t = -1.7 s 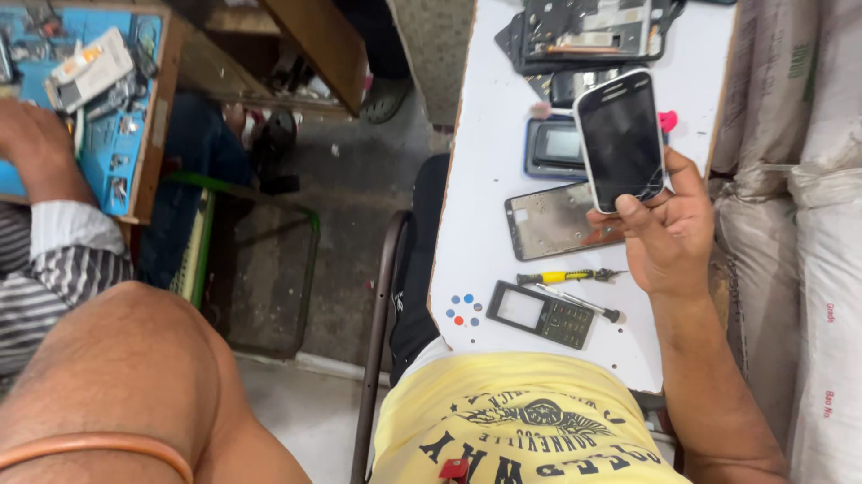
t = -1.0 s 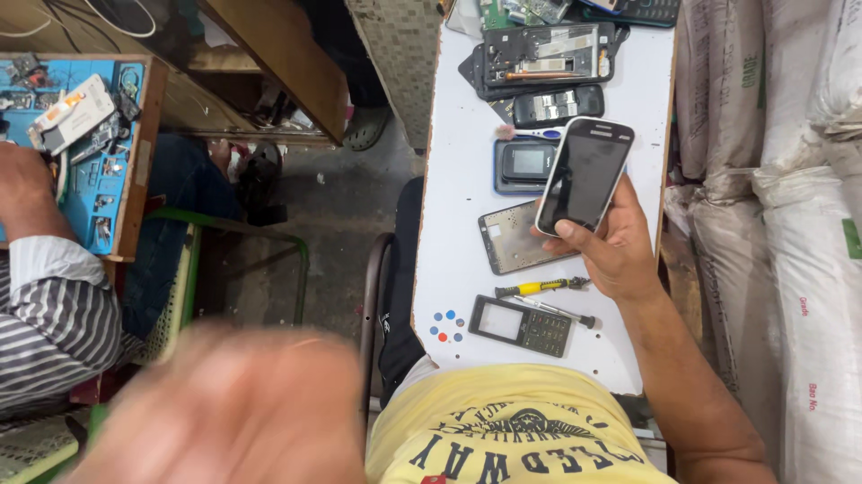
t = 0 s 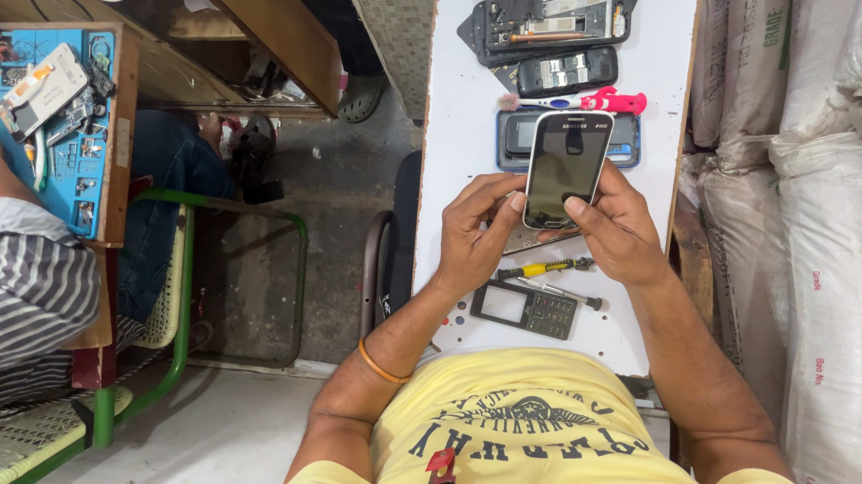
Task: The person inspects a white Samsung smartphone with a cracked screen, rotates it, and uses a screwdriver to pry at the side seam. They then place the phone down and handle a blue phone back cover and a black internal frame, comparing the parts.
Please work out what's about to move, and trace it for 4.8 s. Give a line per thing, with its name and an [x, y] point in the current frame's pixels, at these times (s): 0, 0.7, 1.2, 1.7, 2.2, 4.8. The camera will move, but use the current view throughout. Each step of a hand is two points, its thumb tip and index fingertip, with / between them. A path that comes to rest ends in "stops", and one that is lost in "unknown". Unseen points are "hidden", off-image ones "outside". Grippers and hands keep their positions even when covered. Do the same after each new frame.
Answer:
white Samsung smartphone: [567, 169] [600, 154] [682, 169] [645, 157] [578, 187] [536, 226]
black-rimmed metal phone frame: [536, 238] [536, 238] [562, 211] [527, 229] [532, 238] [536, 234]
left hand: [519, 200]/[527, 178] [517, 218]/[518, 194] [530, 266]/[525, 194] [478, 268]/[499, 208] [488, 277]/[505, 219] [509, 268]/[506, 206]
right hand: [572, 201]/[559, 160] [608, 186]/[611, 150] [681, 191]/[697, 163] [650, 179]/[661, 148] [596, 195]/[597, 163] [601, 57]/[612, 48]

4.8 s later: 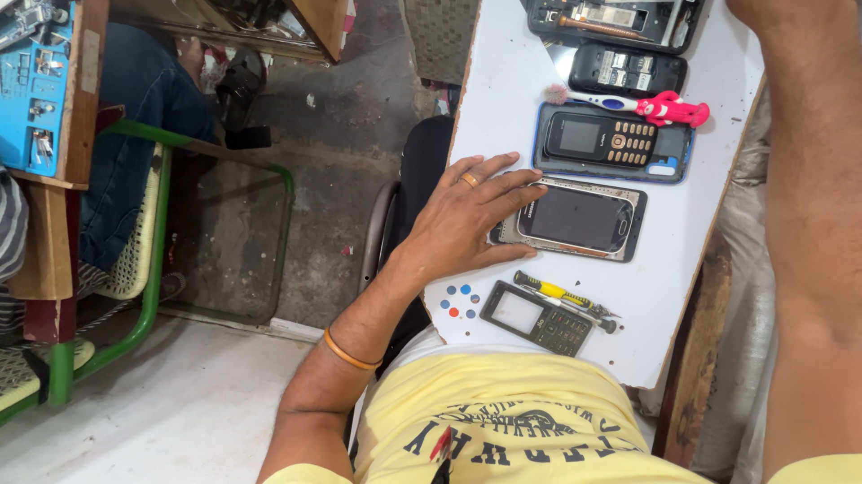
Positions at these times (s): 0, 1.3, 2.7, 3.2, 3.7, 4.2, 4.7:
blue phone back cover: hidden [564, 149] [550, 93] [569, 122] [575, 128] [584, 165] [558, 173]
gold display panel with black backing: hidden [564, 145] [669, 140] [620, 140] [612, 146] [610, 158] [581, 168]
left hand: [535, 259]/[540, 192] [436, 142]/[542, 146] [460, 154]/[499, 105] [484, 175]/[524, 128] [503, 192]/[531, 142] [553, 252]/[549, 165] [546, 222]/[538, 164]
right hand: [663, 32]/[677, 23] [616, 171]/[618, 180] [755, 134]/[637, 116] [591, 182]/[644, 102] [628, 152]/[665, 88] [634, 148]/[638, 103] [600, 166]/[601, 117]

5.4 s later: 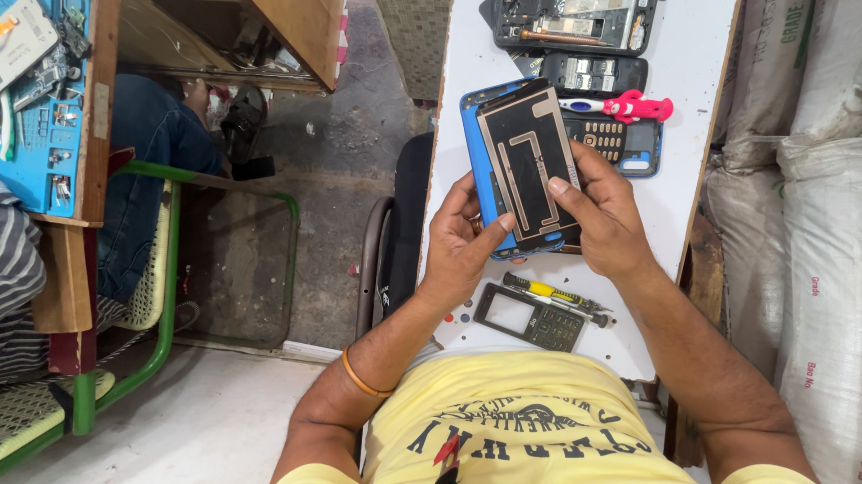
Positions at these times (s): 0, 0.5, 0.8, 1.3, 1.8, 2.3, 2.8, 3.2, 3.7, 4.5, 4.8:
blue phone back cover: [512, 171] [516, 174] [519, 178] [508, 171] [509, 169] [507, 168] [508, 166] [508, 163] [511, 162] [519, 164] [541, 167]
gold display panel with black backing: [532, 167] [534, 171] [540, 172] [568, 159] [588, 150] [601, 145] [600, 146] [600, 142] [601, 143] [590, 148] [584, 156]
left hand: [510, 218]/[495, 166] [514, 223]/[496, 167] [522, 231]/[500, 174] [519, 228]/[495, 170] [518, 228]/[493, 168] [514, 227]/[491, 169] [510, 219]/[492, 167] [508, 217]/[491, 165] [508, 216]/[493, 165] [519, 225]/[499, 168] [541, 228]/[518, 166]
right hand: [556, 184]/[545, 143] [561, 180]/[548, 144] [571, 173]/[558, 138] [596, 160]/[587, 124] [614, 154]/[611, 115] [624, 152]/[624, 110] [622, 152]/[623, 111] [623, 151]/[623, 110] [623, 151]/[622, 111] [612, 155]/[612, 115] [585, 170]/[595, 117]

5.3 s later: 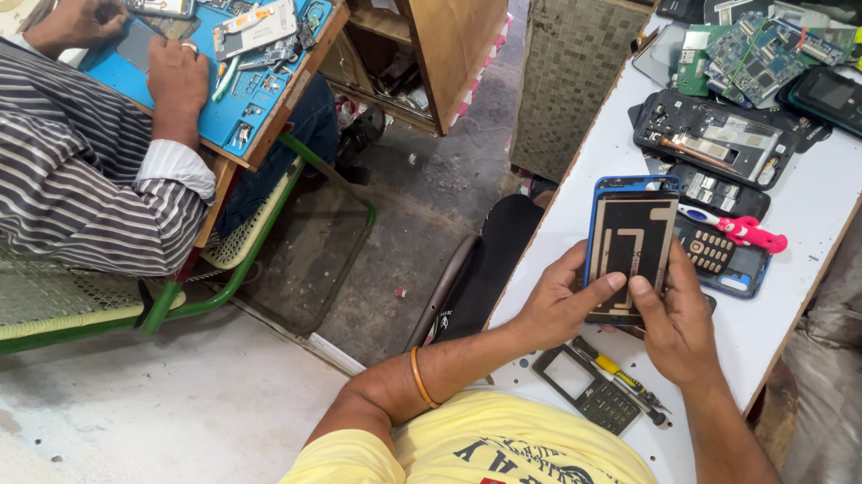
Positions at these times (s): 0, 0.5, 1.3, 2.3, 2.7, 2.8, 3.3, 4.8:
blue phone back cover: [628, 247] [633, 250] [635, 248] [680, 265] [689, 265] [688, 265] [653, 236] [672, 273]
gold display panel with black backing: [632, 258] [633, 261] [635, 259] [669, 272] [671, 274] [671, 274] [656, 250] [659, 285]
left hand: [617, 277]/[623, 253] [608, 263]/[618, 250] [602, 252]/[612, 213] [643, 354]/[641, 248] [639, 354]/[643, 254] [638, 355]/[645, 256] [628, 305]/[621, 256] [597, 274]/[657, 307]
right hand: [641, 280]/[655, 232] [655, 292]/[661, 267] [651, 291]/[658, 265] [638, 322]/[687, 247] [645, 325]/[694, 245] [645, 326]/[693, 244] [674, 284]/[686, 249] [733, 264]/[748, 260]

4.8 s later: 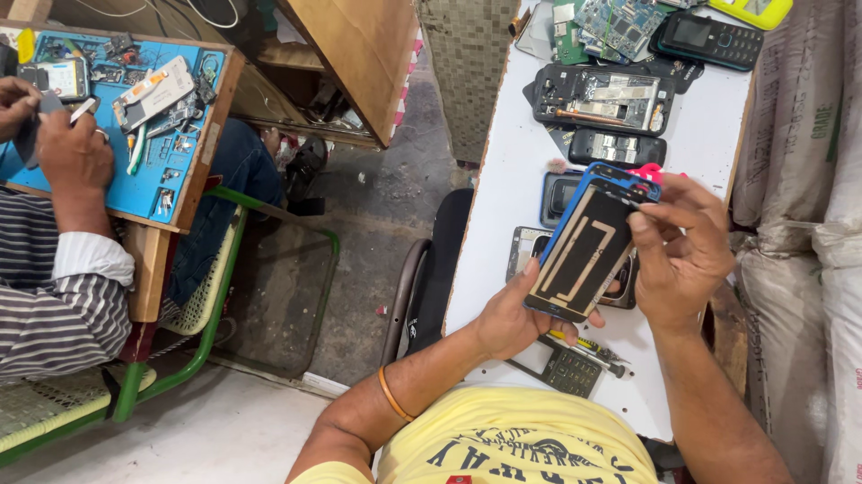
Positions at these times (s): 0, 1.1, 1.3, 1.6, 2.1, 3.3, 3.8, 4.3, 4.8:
blue phone back cover: [593, 238] [595, 249] [592, 248] [575, 232] [572, 235] [598, 228] [601, 225] [600, 231] [547, 213]
gold display panel with black backing: [585, 251] [592, 258] [591, 258] [576, 244] [576, 244] [586, 287] [604, 275] [611, 276] [609, 241]
left hand: [528, 256]/[593, 272] [583, 319]/[593, 272] [573, 304]/[582, 269] [558, 281]/[572, 258] [572, 290]/[568, 238] [552, 274]/[557, 225] [566, 307]/[560, 227] [571, 305]/[549, 221] [551, 288]/[522, 207]
right hand: [639, 217]/[652, 210] [648, 218]/[668, 213] [652, 222]/[673, 187] [642, 227]/[654, 177] [614, 224]/[628, 199] [641, 231]/[623, 208] [659, 218]/[632, 201] [642, 244]/[623, 215] [618, 239]/[654, 191]

